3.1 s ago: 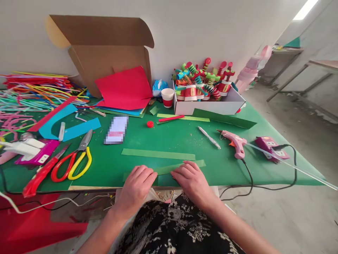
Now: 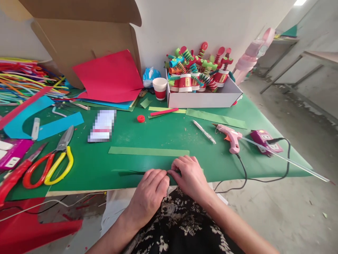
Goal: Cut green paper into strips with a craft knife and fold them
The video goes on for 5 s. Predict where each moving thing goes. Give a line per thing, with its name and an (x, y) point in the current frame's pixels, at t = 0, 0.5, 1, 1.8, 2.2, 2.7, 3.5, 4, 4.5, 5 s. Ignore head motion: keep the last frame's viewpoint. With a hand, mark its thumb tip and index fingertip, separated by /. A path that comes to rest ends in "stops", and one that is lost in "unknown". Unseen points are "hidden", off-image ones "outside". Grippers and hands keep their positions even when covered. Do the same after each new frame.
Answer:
green paper strip: (158, 171) (162, 171) (162, 171) (164, 171) (163, 172) (164, 171) (163, 173) (165, 173) (165, 173) (173, 171)
left hand: (164, 181)/(170, 179) (168, 182)/(175, 173) (168, 183)/(177, 173) (164, 183)/(177, 173) (163, 183)/(177, 174) (163, 183)/(174, 179) (155, 190)/(172, 179) (157, 190)/(174, 179) (158, 190)/(174, 179) (168, 187)/(179, 178)
right hand: (169, 170)/(173, 173) (192, 171)/(193, 175) (197, 168)/(201, 175) (201, 169)/(204, 174) (202, 182)/(192, 169) (170, 201)/(171, 173) (166, 203)/(168, 173) (181, 193)/(178, 173) (201, 190)/(201, 173) (167, 215)/(171, 169)

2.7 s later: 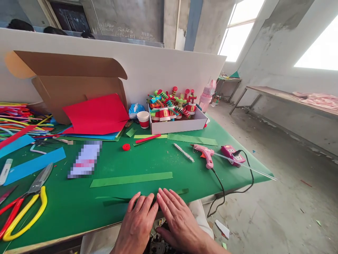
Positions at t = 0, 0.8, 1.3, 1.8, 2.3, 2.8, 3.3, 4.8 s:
green paper strip: (148, 195) (147, 198) (149, 198) (149, 197) (156, 193) (151, 196) (146, 199) (142, 199)
left hand: (147, 208)/(159, 202) (138, 219)/(155, 202) (140, 217)/(157, 202) (141, 218)/(158, 202) (152, 212)/(163, 200) (142, 206)/(151, 195) (123, 205)/(130, 204) (107, 211)/(116, 208)
right hand: (156, 230)/(154, 196) (152, 234)/(152, 197) (167, 219)/(162, 195) (185, 210)/(182, 190) (150, 243)/(154, 191) (148, 246)/(151, 195) (146, 243)/(146, 198) (147, 230)/(144, 197)

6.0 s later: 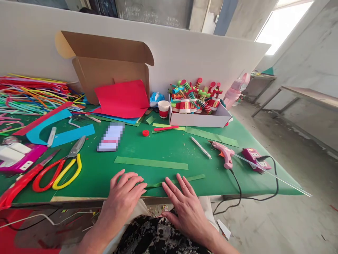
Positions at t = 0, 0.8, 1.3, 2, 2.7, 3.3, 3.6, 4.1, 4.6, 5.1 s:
left hand: (142, 186)/(146, 187) (127, 185)/(128, 194) (129, 187)/(132, 192) (126, 189)/(127, 198) (124, 191)/(125, 198) (124, 190)/(125, 195) (149, 207)/(153, 190) (149, 206)/(149, 189) (130, 209)/(132, 189) (143, 203)/(143, 184)
right hand: (163, 211)/(160, 183) (163, 207)/(160, 182) (158, 210)/(158, 181) (156, 212)/(153, 184) (156, 210)/(152, 184) (156, 207)/(153, 184) stops

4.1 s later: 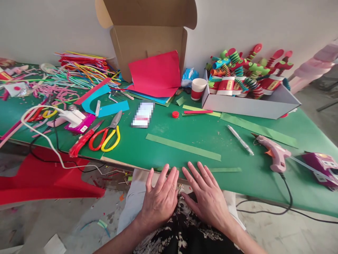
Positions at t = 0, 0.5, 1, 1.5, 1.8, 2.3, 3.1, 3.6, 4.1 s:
green paper strip: (187, 169) (186, 170) (186, 170) (186, 169) (189, 170) (192, 175) (188, 171) (195, 170) (193, 169)
left hand: (177, 187)/(179, 171) (160, 184)/(163, 168) (173, 183)/(175, 166) (149, 183)/(155, 166) (162, 185)/(173, 167) (160, 184)/(173, 170) (144, 179)/(159, 165) (206, 192)/(208, 170) (169, 183)/(171, 165)
right hand: (184, 189)/(182, 168) (183, 189)/(182, 168) (183, 190)/(181, 168) (183, 189)/(180, 169) (181, 191)/(179, 169) (192, 191)/(193, 170) (220, 186)/(222, 168) (205, 192)/(206, 167) (204, 187)/(207, 165)

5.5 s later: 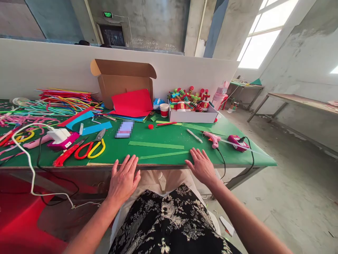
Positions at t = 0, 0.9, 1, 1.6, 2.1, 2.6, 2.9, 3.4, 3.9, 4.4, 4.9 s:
green paper strip: (164, 155) (174, 151) stops
left hand: (138, 169)/(140, 157) (157, 149)/(159, 152) (159, 149)/(161, 151) (160, 154)/(164, 157) (159, 154)/(164, 158) (159, 157)/(156, 160) (164, 161)/(168, 159) (160, 148)/(163, 151) (165, 144)/(165, 141) (148, 140)/(147, 144) (98, 206)/(108, 210)
right hand: (183, 160)/(188, 150) (173, 153)/(171, 151) (173, 152)/(171, 153) stops

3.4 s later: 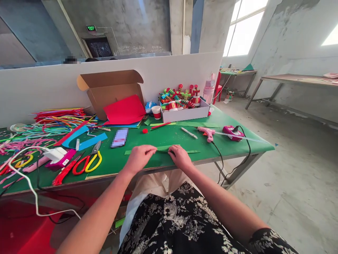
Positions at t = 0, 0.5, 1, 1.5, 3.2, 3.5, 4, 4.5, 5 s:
left hand: (154, 151)/(158, 153) (161, 146)/(161, 143) (141, 145)/(142, 149) (101, 218)/(113, 220) unknown

